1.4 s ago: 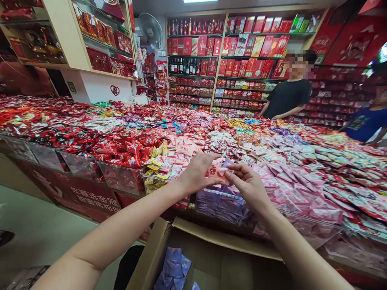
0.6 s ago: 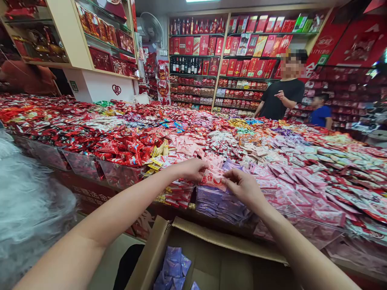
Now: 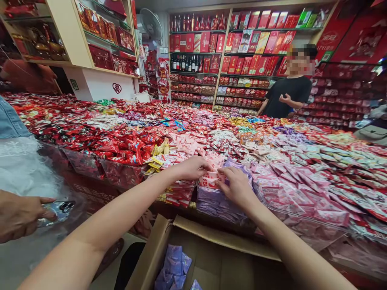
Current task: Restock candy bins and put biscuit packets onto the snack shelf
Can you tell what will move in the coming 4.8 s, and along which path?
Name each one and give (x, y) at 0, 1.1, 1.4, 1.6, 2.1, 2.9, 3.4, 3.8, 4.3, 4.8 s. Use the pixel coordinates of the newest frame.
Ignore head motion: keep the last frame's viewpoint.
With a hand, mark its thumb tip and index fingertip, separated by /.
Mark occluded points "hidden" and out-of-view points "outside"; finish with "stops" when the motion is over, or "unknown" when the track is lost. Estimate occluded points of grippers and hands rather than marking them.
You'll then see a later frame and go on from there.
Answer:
pink candy packet: hidden hidden hidden hidden hidden hidden hidden (199, 143) (210, 151) (221, 160)
left hand: (209, 172)/(214, 173) (212, 171)/(214, 170) (217, 180)/(214, 173) (217, 179)/(216, 168) (218, 181)/(219, 168) (217, 180)/(218, 168) (217, 180)/(218, 168) (217, 181)/(218, 168) (211, 161)/(202, 145) (227, 164)/(220, 145)
right hand: (218, 181)/(217, 171) (217, 180)/(218, 176) (218, 180)/(219, 174) (218, 181)/(218, 176) (221, 155)/(218, 155) (220, 159)/(220, 161) (207, 151)/(207, 152) (200, 144)/(200, 144) (215, 153)/(219, 150) (225, 161)/(227, 160)

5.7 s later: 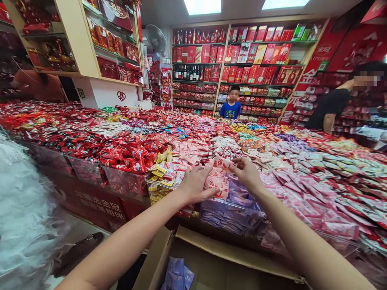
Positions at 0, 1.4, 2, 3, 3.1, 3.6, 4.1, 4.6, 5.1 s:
pink candy packet: (223, 164) (217, 171) (218, 173) (219, 172) (220, 172) (217, 169) (219, 170) hidden hidden
left hand: (219, 191)/(214, 169) (210, 169)/(210, 170) (211, 169)/(215, 168) (215, 173)/(218, 174) (214, 172)/(215, 174) (209, 170)/(211, 168) (218, 175)/(216, 168) (215, 185)/(217, 174) (217, 184)/(215, 176)
right hand: (229, 166)/(230, 163) (225, 173)/(223, 169) (228, 177)/(224, 178) (227, 174)/(224, 174) (227, 175)/(225, 175) (225, 174)/(221, 169) (223, 174)/(219, 171) (216, 192)/(213, 180) (191, 161)/(192, 160)

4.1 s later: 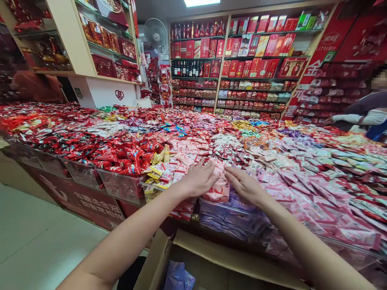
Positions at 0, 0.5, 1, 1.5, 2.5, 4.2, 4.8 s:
pink candy packet: hidden hidden (190, 161) (201, 151) (224, 145) hidden hidden
pink candy packet: hidden hidden hidden hidden hidden (194, 136) (221, 146)
left hand: (218, 176)/(216, 168) (215, 188)/(217, 175) (217, 187)/(215, 178) (208, 176)/(207, 165) (220, 144)/(218, 140) unknown
right hand: (224, 175)/(219, 171) (216, 195)/(213, 181) (190, 162)/(191, 160) (204, 151)/(203, 147) (227, 146)/(230, 147) (195, 144)/(199, 140) (223, 144)/(226, 150)

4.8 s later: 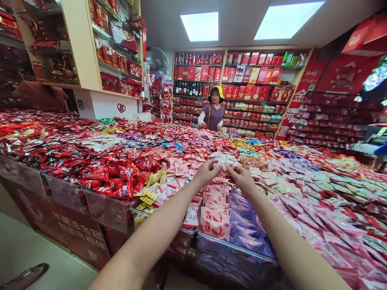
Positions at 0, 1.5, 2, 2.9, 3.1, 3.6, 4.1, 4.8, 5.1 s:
pink candy packet: (223, 168) (229, 176) (219, 178) (217, 183) (217, 183) (217, 183) (217, 183) hidden hidden
pink candy packet: hidden hidden hidden hidden hidden (182, 169) (218, 167) (219, 168) (221, 170)
left hand: (220, 165)/(219, 162) (221, 183)/(219, 173) (218, 183)/(219, 175) (203, 173)/(204, 165) (191, 168)/(189, 164) (187, 157)/(185, 156) (220, 159)/(220, 157) (224, 168)/(219, 163) (227, 176)/(225, 160)
right hand: (225, 167)/(228, 172) (235, 167)/(234, 163) (226, 179)/(220, 177) (227, 175)/(223, 171) (228, 175)/(226, 174) (227, 175)/(224, 176) (226, 168)/(225, 164) (227, 171)/(229, 172) (224, 171)/(226, 165)

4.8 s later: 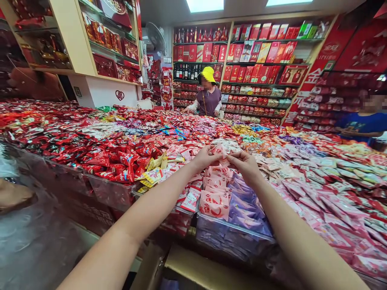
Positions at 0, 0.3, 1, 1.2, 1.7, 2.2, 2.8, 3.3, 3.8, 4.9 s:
pink candy packet: (219, 153) (221, 156) (229, 156) (230, 155) (222, 155) (226, 158) (216, 156) (221, 167) (224, 170) (222, 167)
left hand: (224, 153)/(219, 148) (227, 161)/(225, 145) (213, 170)/(216, 165) (216, 165)/(217, 162) (223, 156)/(223, 155) (225, 152)/(222, 155) (209, 148)/(207, 147) (218, 160)/(215, 165) (219, 168)/(215, 160) (210, 169)/(217, 155)
right hand: (227, 155)/(230, 157) (224, 156)/(226, 151) (235, 154)/(239, 154) (237, 153)/(241, 152) (227, 155)/(230, 156) (230, 154)/(232, 155) (222, 163)/(222, 158) (235, 169)/(231, 169) (232, 179)/(231, 182) (233, 168)/(233, 168)

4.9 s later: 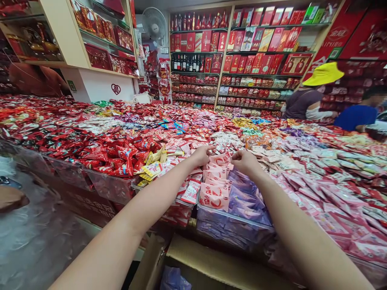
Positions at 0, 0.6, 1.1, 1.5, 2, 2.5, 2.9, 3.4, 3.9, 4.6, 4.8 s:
pink candy packet: (221, 160) (226, 155) (217, 159) stops
pale pink and white candy packet: hidden hidden hidden hidden hidden hidden hidden (217, 140) (220, 144) (220, 145) (198, 124)
left hand: (209, 162)/(216, 149) (210, 160)/(214, 148) (210, 159)/(215, 149) (210, 159)/(215, 151) (208, 159)/(214, 150) (205, 154)/(211, 148) (194, 147)/(192, 144) (213, 140)/(215, 134) (220, 144)/(220, 137) (217, 142)/(217, 138) (193, 124)/(194, 119)
right hand: (232, 161)/(232, 161) (238, 149)/(233, 146) (223, 157)/(220, 153) (219, 161)/(218, 159) (215, 161)/(216, 161) (216, 158)/(217, 160) (218, 155)/(221, 160) (230, 141)/(226, 145) (228, 144)/(225, 143) (229, 144)/(227, 147) (232, 143)/(230, 148)

